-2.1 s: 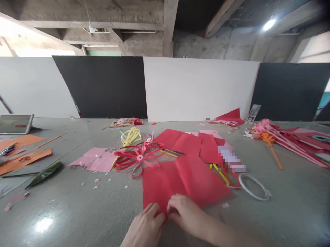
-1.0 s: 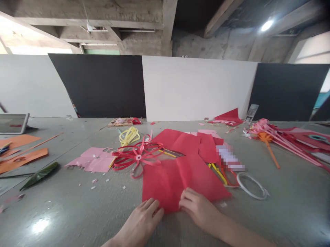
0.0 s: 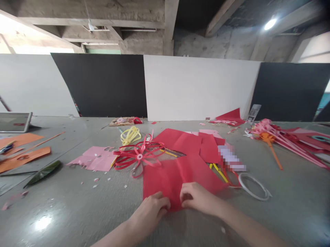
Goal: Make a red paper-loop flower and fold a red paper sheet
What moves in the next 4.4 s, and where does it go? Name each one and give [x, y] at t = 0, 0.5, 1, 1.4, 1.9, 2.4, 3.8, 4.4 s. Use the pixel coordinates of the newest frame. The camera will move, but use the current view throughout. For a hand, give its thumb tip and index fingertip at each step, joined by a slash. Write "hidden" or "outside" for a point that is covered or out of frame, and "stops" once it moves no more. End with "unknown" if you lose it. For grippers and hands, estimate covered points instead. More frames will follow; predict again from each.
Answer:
left hand: [161, 208]/[170, 212] [168, 211]/[171, 216] [170, 216]/[173, 215] [169, 212]/[171, 213] [172, 208]/[172, 209] [173, 209]/[175, 209] [174, 208]/[177, 211] [175, 209]/[177, 212]

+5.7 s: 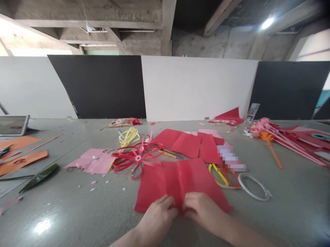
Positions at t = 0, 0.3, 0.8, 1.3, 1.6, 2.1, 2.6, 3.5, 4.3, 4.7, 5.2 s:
left hand: [173, 212]/[174, 219] [173, 210]/[179, 214] [174, 212]/[176, 216] [171, 215]/[177, 218] [170, 218]/[178, 219] [169, 212]/[176, 220] [170, 222]/[174, 225] [164, 211]/[170, 215] [171, 213]/[178, 219] [170, 215]/[180, 221] [172, 212]/[179, 217]
right hand: [186, 212]/[183, 217] [187, 209]/[183, 215] [188, 210]/[184, 214] [189, 214]/[186, 215] [189, 215]/[186, 216] [189, 214]/[185, 214] [188, 215]/[189, 219] [193, 210]/[185, 211] [194, 216]/[187, 219] stops

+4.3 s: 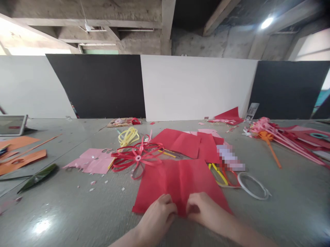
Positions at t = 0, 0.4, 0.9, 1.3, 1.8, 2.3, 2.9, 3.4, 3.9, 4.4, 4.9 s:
left hand: [170, 213]/[178, 219] [170, 215]/[180, 221] [171, 212]/[179, 217] [173, 217]/[175, 220] [167, 224]/[177, 219] [153, 212]/[163, 215] [143, 214]/[148, 220] [142, 211]/[145, 210] [139, 231]/[170, 217] [159, 237]/[169, 210] [144, 222]/[162, 215]
right hand: [193, 216]/[186, 218] [194, 216]/[187, 218] [194, 215]/[186, 217] [191, 209]/[188, 217] [196, 220]/[189, 219] [195, 218]/[186, 216] [196, 217]/[186, 217] [197, 219]/[187, 217] [198, 215]/[187, 218] [199, 213]/[190, 218] [201, 212]/[196, 217]

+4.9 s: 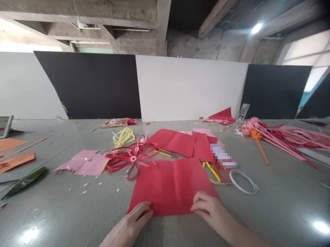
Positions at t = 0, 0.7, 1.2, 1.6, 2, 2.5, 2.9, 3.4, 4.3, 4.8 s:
left hand: [139, 222]/[157, 214] [141, 215]/[152, 218] [143, 213]/[149, 220] [147, 208]/[150, 217] [146, 207]/[148, 217] [139, 218]/[147, 223] [142, 208]/[145, 216] [143, 208]/[143, 210] [135, 214]/[145, 217] [140, 201]/[147, 210]
right hand: [195, 209]/[190, 215] [201, 210]/[196, 214] [204, 213]/[196, 214] [201, 206]/[197, 214] [200, 205]/[197, 212] [220, 216]/[202, 210] [211, 202]/[206, 210] [209, 204]/[208, 207] [213, 203]/[206, 206] [209, 196]/[207, 205]

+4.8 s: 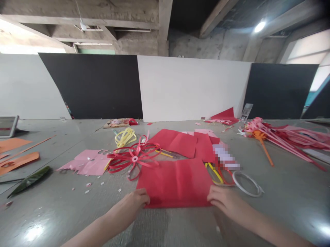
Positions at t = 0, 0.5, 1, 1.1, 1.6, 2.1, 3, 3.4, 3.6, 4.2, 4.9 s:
left hand: [142, 201]/[149, 211] [143, 213]/[156, 205] [154, 208]/[162, 205] [157, 209]/[164, 207] [165, 231]/[170, 200] [161, 203]/[166, 208] [159, 205]/[165, 206] [160, 205]/[165, 206] [162, 205]/[165, 206] [162, 206]/[165, 205] [163, 210]/[167, 208]
right hand: [212, 198]/[210, 207] [209, 203]/[200, 206] [199, 201]/[197, 207] [199, 202]/[197, 208] [199, 198]/[195, 205] [199, 202]/[196, 206] [203, 208]/[196, 207] [200, 206]/[195, 207] [198, 206]/[196, 209] [195, 205]/[195, 208] [199, 205]/[190, 199]

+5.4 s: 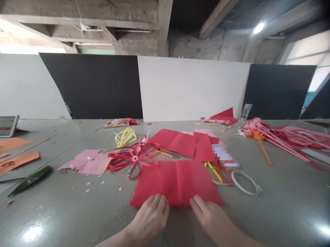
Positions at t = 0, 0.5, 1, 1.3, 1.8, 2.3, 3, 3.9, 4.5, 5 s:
left hand: [160, 207]/[165, 207] [161, 209]/[166, 209] [159, 208]/[162, 210] [158, 208]/[161, 210] [157, 208]/[160, 209] [158, 208]/[159, 210] [157, 210]/[159, 214] [154, 210]/[158, 217] [153, 211]/[158, 216] [153, 215]/[157, 219]
right hand: [199, 207]/[191, 200] [202, 206]/[192, 202] [211, 202]/[204, 205] [215, 202]/[203, 203] [215, 202]/[205, 203] [217, 207]/[201, 195] [217, 207]/[203, 204] [223, 216]/[204, 207] [214, 210]/[209, 215] [214, 210]/[209, 217]

